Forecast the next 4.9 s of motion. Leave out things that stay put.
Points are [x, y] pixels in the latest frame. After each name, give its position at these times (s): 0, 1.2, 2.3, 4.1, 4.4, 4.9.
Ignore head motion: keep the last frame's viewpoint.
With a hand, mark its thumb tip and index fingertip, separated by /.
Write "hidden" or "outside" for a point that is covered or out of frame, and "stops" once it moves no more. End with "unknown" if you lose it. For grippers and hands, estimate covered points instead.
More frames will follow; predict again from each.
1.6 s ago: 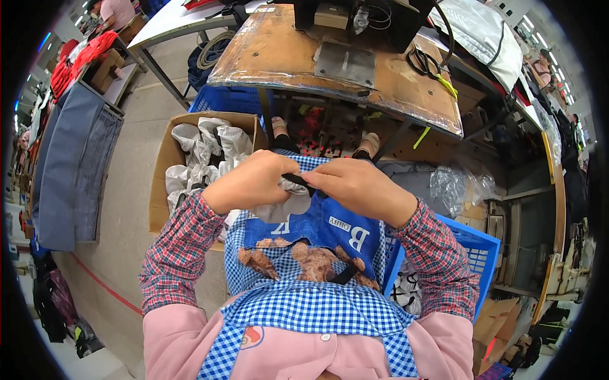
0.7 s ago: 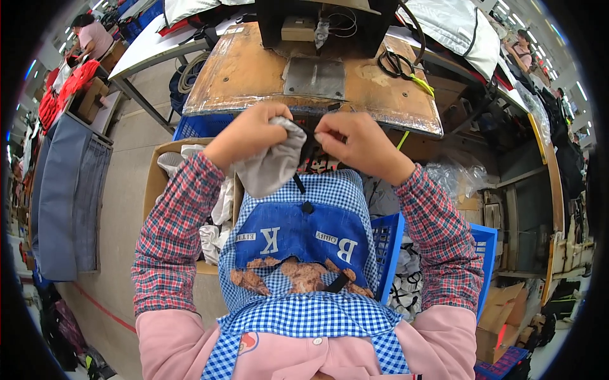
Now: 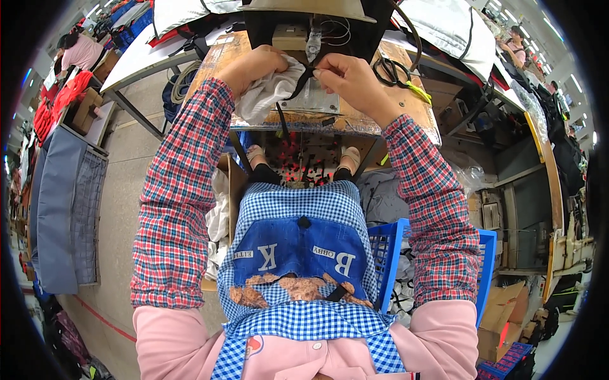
white fabric cover with black trim: [270, 91] [268, 88] [288, 197] [284, 117] [287, 110] [291, 107]
left hand: [284, 70]/[291, 65] [281, 66]/[294, 60] [294, 181]/[295, 151] [299, 88]/[295, 89] [298, 78]/[295, 81] [301, 72]/[296, 73]
right hand: [319, 74]/[321, 77] [320, 66]/[317, 71] [294, 159]/[294, 166] [317, 76]/[314, 84] [316, 66]/[312, 74] [319, 63]/[314, 68]

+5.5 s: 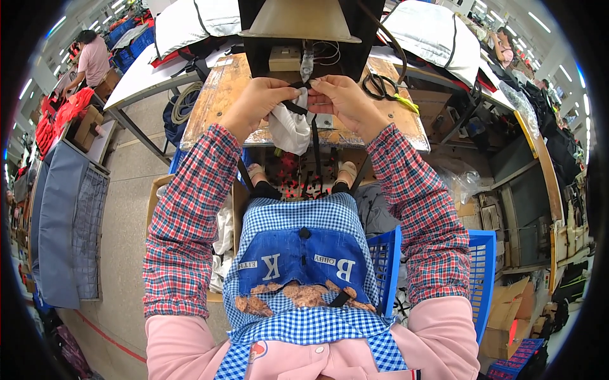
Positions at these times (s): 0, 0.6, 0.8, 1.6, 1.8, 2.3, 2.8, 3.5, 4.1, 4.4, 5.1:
white fabric cover with black trim: [290, 123] [291, 123] [291, 123] [277, 163] [282, 183] [290, 196] [276, 175] [279, 122] [276, 119] [334, 196] hidden
left hand: [295, 92]/[292, 93] [296, 91]/[292, 93] [295, 91]/[292, 93] [283, 131]/[288, 127] [288, 155]/[296, 149] [298, 170]/[306, 161] [293, 145]/[295, 145] [290, 93]/[292, 97] [288, 88]/[290, 93] [331, 157]/[334, 145] [200, 240]/[196, 233]
right hand: [313, 81]/[307, 86] [313, 79]/[308, 85] [314, 79]/[309, 85] [330, 132]/[328, 140] [326, 154]/[325, 143] [317, 162]/[322, 159] [316, 130]/[313, 141] [312, 84]/[304, 93] [316, 80]/[308, 88] [335, 163]/[326, 157] [420, 247]/[425, 242]

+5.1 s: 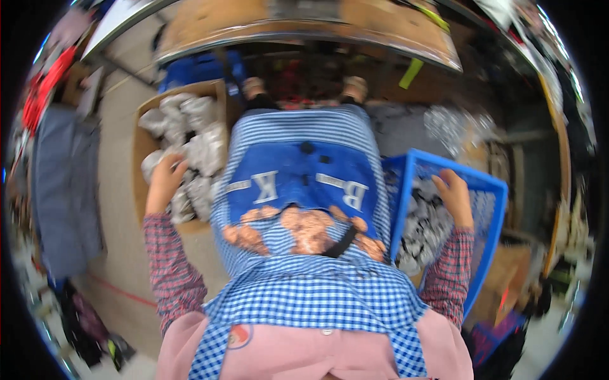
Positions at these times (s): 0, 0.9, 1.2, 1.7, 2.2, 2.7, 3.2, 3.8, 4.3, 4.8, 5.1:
white fabric cover with black trim: hidden [180, 161] [180, 161] [180, 161] [182, 163] [184, 159] [135, 137] [215, 141] [250, 170] [249, 156] [264, 175]
small black fabric scrap: [306, 148] [306, 148] [302, 128] [307, 118] [315, 135] [305, 122] hidden hidden hidden hidden hidden
left hand: [184, 165]/[181, 158] [183, 163]/[178, 156] [185, 176]/[180, 170] [180, 178]/[172, 169] [185, 183]/[172, 169] [181, 172]/[175, 166] [126, 151]/[127, 150] [201, 141]/[196, 139] [235, 155]/[243, 144] [259, 165]/[253, 148] [256, 175]/[263, 166]
right hand: [436, 178]/[442, 174] [314, 194]/[310, 189] [311, 138]/[306, 122] [319, 85]/[322, 79] [322, 172]/[329, 164] [334, 98]/[329, 79] [334, 81]/[333, 68] [250, 141]/[246, 128] [248, 160]/[252, 149] [268, 131]/[271, 142] [276, 140]/[278, 149]

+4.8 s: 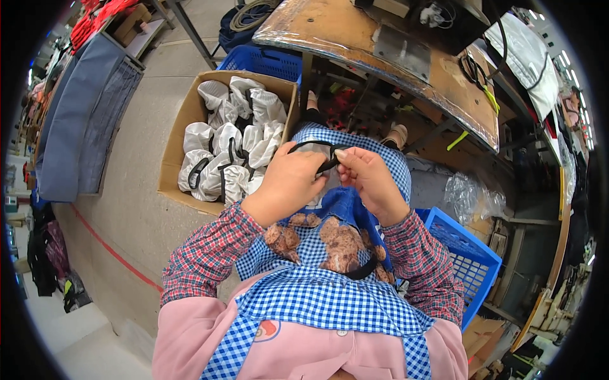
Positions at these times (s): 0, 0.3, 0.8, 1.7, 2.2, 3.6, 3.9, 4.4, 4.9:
white fabric cover with black trim: [317, 166] [327, 189] [337, 203] [326, 191] [366, 99] [384, 38] [383, 37] [386, 38] [379, 70]
left hand: [322, 178]/[323, 161] [320, 185]/[326, 180] [338, 201]/[337, 178] [337, 174]/[347, 168] [379, 82]/[388, 86] [396, 22]/[393, 25] [396, 23]/[396, 27] [395, 22]/[401, 27] [390, 54]/[407, 58]
right hand: [342, 151]/[340, 162] [350, 163]/[348, 171] [351, 179]/[347, 168] [369, 181]/[365, 166] [420, 94]/[416, 87] [434, 36]/[429, 34] [434, 33]/[430, 31] [436, 35]/[429, 31] [422, 53]/[410, 52]

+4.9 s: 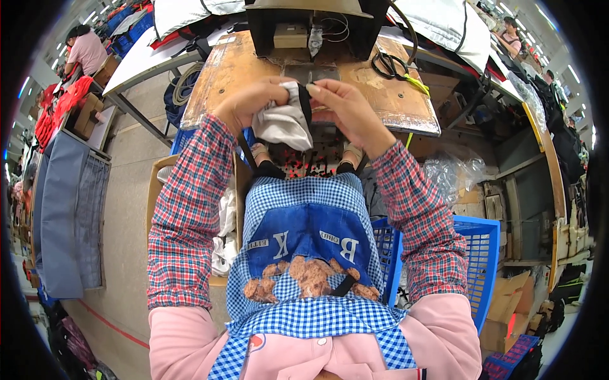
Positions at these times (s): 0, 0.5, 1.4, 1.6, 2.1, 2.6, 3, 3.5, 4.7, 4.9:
white fabric cover with black trim: [285, 120] [293, 159] [287, 130] [293, 114] [299, 96] [301, 95] [304, 94] [305, 94] [287, 105] [288, 103]
left hand: [286, 102]/[305, 96] [287, 141]/[289, 111] [293, 100]/[290, 98] [296, 80]/[296, 82] [299, 63]/[297, 63] stops
right hand: [312, 87]/[303, 91] [293, 121]/[290, 127] [314, 91]/[310, 101] [316, 75]/[313, 85] [319, 59]/[318, 66] [320, 57]/[318, 63] [322, 57]/[318, 62] [324, 56]/[320, 61] [323, 78]/[318, 83] [319, 78]/[313, 82]

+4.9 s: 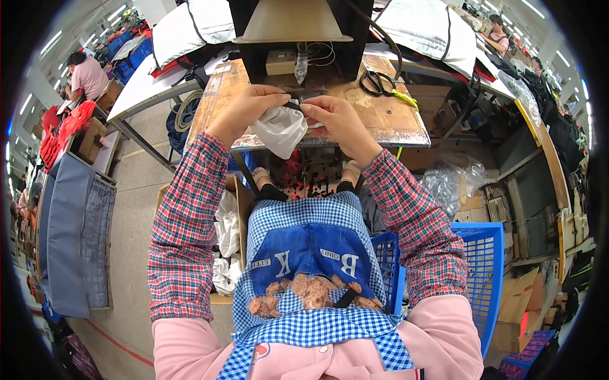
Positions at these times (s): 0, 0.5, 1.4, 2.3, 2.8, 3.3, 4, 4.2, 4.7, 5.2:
white fabric cover with black trim: [281, 129] [283, 118] [452, 292] hidden hidden hidden hidden hidden hidden hidden
white fabric cover with black trim: hidden hidden [180, 271] [180, 271] [187, 268] [209, 207] [260, 249] [278, 238] [272, 257] [279, 240]
left hand: [285, 97]/[287, 97] [287, 89]/[286, 88] [440, 295]/[448, 269] [328, 315]/[329, 301] [183, 271]/[181, 272] [206, 217]/[208, 214] [263, 216]/[258, 204] [290, 231]/[274, 213] [290, 248]/[286, 230] [282, 226]/[292, 210]
right hand: [308, 104]/[303, 107] [311, 89]/[306, 93] [317, 201]/[315, 204] [337, 197]/[334, 190] [339, 195]/[332, 195] [294, 209]/[291, 204] [291, 227]/[289, 219] [287, 218]/[289, 217] [293, 227]/[283, 219] [311, 217]/[295, 206]

